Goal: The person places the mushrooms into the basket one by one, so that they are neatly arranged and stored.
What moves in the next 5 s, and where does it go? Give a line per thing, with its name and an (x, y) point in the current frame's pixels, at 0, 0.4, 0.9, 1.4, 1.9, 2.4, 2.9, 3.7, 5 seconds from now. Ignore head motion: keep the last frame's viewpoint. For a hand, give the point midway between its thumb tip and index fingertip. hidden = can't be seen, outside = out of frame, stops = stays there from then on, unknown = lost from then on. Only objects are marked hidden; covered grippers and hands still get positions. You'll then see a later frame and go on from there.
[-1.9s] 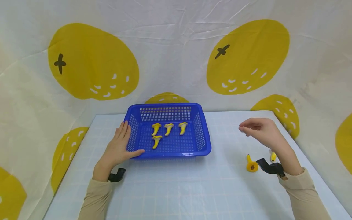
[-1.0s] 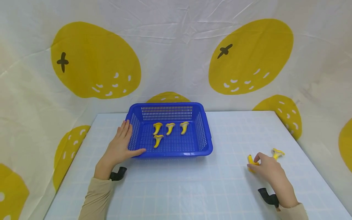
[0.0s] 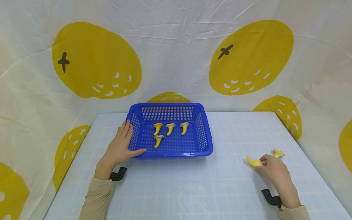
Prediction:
yellow toy mushroom: (255, 163) (251, 165) (245, 164) (241, 154) (237, 143) (226, 132) (212, 125) (187, 123) (175, 138)
right hand: (260, 167) (258, 168) (252, 164) (246, 154) (242, 140) (231, 129) (216, 122) (189, 119) (174, 134)

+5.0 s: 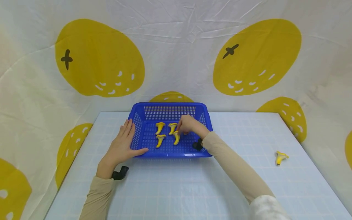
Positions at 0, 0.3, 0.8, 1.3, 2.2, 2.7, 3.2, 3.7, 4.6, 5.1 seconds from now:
right hand: (176, 134) (176, 136) (178, 138) (177, 138) (177, 138) (182, 128) (211, 114) (261, 119) (286, 157) (283, 156)

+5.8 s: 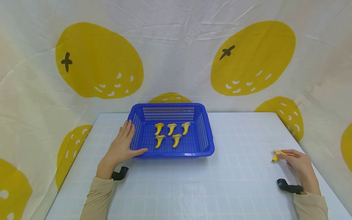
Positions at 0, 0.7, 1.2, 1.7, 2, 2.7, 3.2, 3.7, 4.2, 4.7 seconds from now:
yellow toy mushroom: (277, 155) (267, 146) (260, 138) (244, 131) (236, 127) (218, 119) (202, 121) (193, 128) (191, 137) (191, 140)

